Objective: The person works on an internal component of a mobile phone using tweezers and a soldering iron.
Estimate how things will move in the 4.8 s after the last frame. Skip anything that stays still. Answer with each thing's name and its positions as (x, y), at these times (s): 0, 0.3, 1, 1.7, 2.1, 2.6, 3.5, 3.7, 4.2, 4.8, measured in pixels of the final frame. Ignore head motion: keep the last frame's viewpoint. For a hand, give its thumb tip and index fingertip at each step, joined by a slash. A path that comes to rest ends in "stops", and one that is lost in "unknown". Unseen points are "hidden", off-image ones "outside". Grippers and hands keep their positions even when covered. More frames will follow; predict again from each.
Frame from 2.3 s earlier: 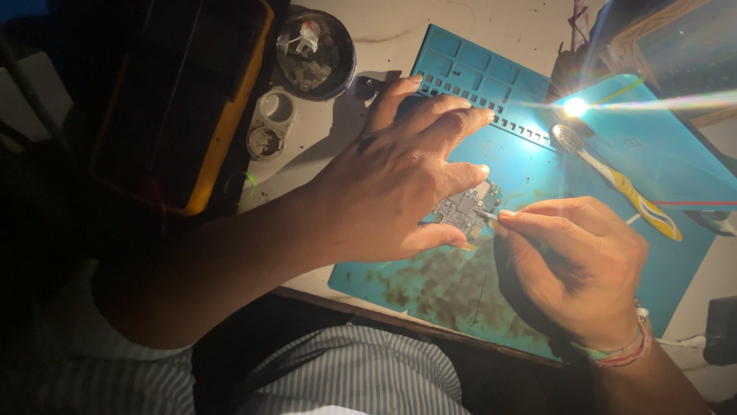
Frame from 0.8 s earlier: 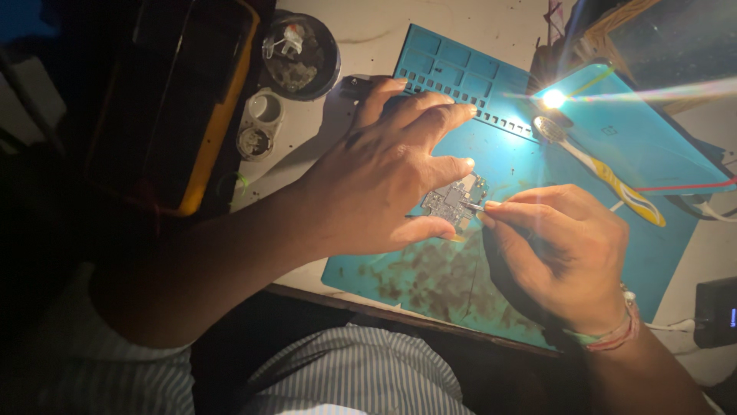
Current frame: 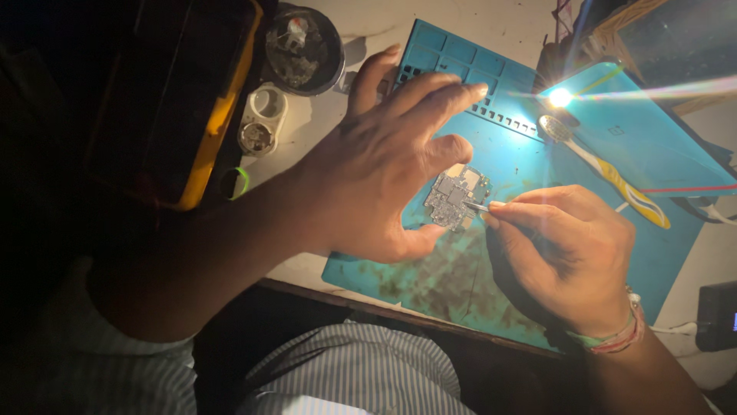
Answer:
small phone circuit board: (456, 197) (457, 198) (461, 195) (463, 195) (465, 193) (472, 192) stops

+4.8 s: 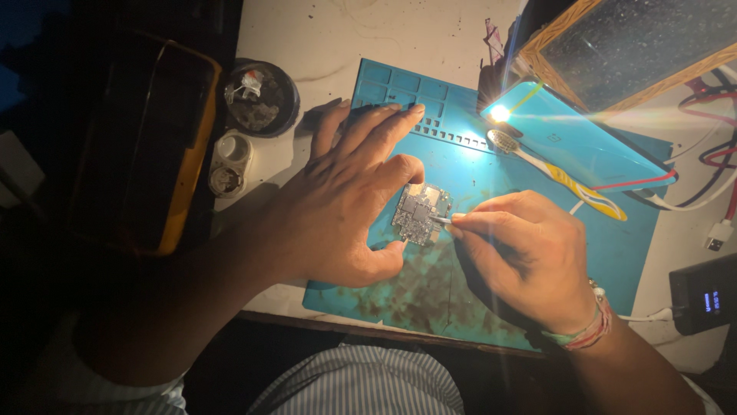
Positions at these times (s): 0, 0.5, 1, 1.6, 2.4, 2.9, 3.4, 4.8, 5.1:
right hand: (461, 232)/(459, 220) (462, 233)/(460, 218) (461, 234)/(461, 219) (461, 234)/(460, 219) (460, 234)/(461, 220) (461, 234)/(461, 219) (467, 231)/(471, 211) (465, 246)/(460, 233) (466, 246)/(460, 231)

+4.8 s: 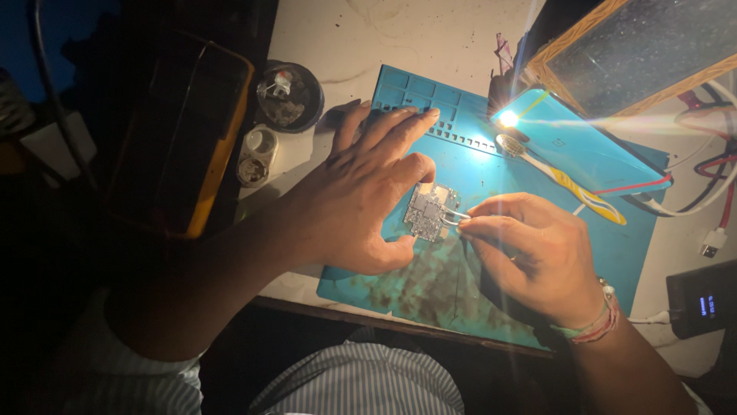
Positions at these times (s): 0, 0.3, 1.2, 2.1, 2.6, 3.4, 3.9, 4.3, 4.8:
metal tweezers: (459, 219) (459, 217) (459, 218) (459, 220) (461, 220) (462, 216) (494, 191) (508, 205) (508, 205)
right hand: (473, 241)/(470, 227) (475, 241)/(469, 225) (475, 240)/(467, 226) (474, 241)/(468, 227) (474, 238)/(468, 225) (473, 233)/(468, 221) (507, 208)/(503, 195) (522, 308)/(533, 292) (691, 261)/(700, 261)

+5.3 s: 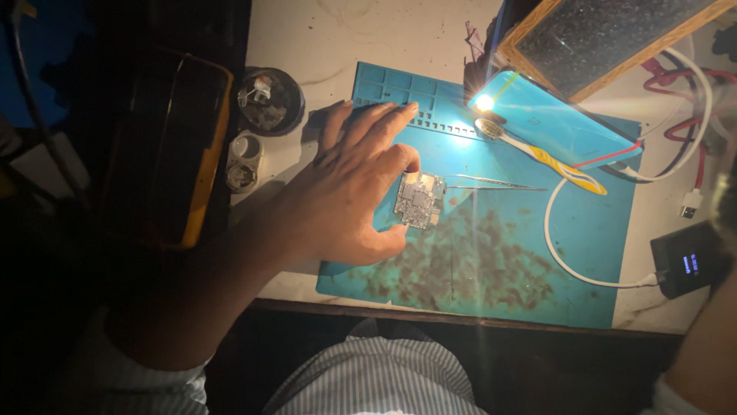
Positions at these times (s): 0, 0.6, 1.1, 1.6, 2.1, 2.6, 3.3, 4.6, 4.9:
green soldering iron: hidden hidden hidden (530, 282) (513, 240) stops
left hand: (401, 232)/(406, 174) (399, 234)/(406, 174) (397, 233)/(401, 174) (392, 236)/(395, 176) stops
right hand: (667, 221)/(677, 219) (664, 219)/(680, 215) (615, 234)/(632, 225) (496, 271)/(509, 256) (481, 226)/(492, 218) stops

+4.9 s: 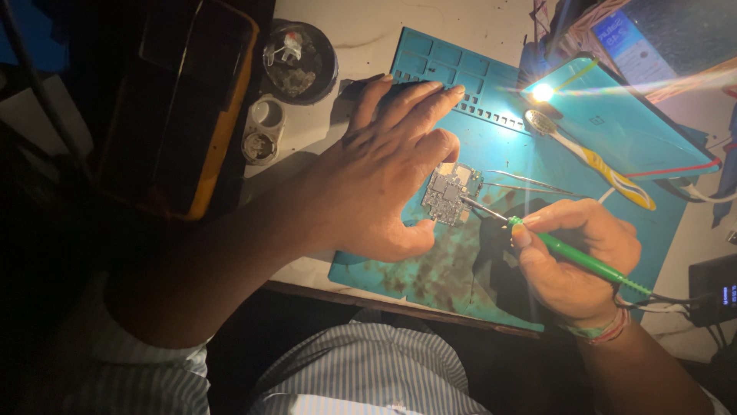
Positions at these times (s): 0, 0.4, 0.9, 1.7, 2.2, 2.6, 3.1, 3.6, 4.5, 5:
green soldering iron: (557, 246) (557, 245) (556, 246) (558, 245) (559, 245) (558, 246) (589, 251) (587, 269) (549, 256) (549, 253)
right hand: (522, 229)/(536, 220) (522, 230)/(535, 220) (522, 230)/(534, 220) (522, 229)/(537, 220) (523, 227)/(538, 220) (523, 226)/(538, 219) (556, 229)/(569, 223) (549, 243)/(566, 240) (514, 234)/(531, 227) (513, 233)/(530, 227)

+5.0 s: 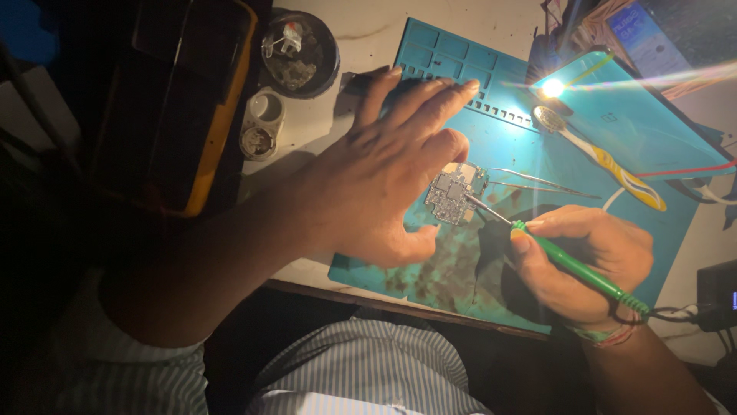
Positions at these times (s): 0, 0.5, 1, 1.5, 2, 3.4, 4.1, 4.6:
green soldering iron: (556, 254) (545, 251) (543, 250) (538, 253) (541, 254) (570, 224) (544, 238) (543, 239)
right hand: (519, 233)/(537, 227) (510, 233)/(529, 224) (505, 233)/(525, 226) (502, 238)/(521, 227) (501, 239)/(522, 229) (536, 214)/(543, 205) (503, 226)/(528, 218) (503, 225)/(531, 220)

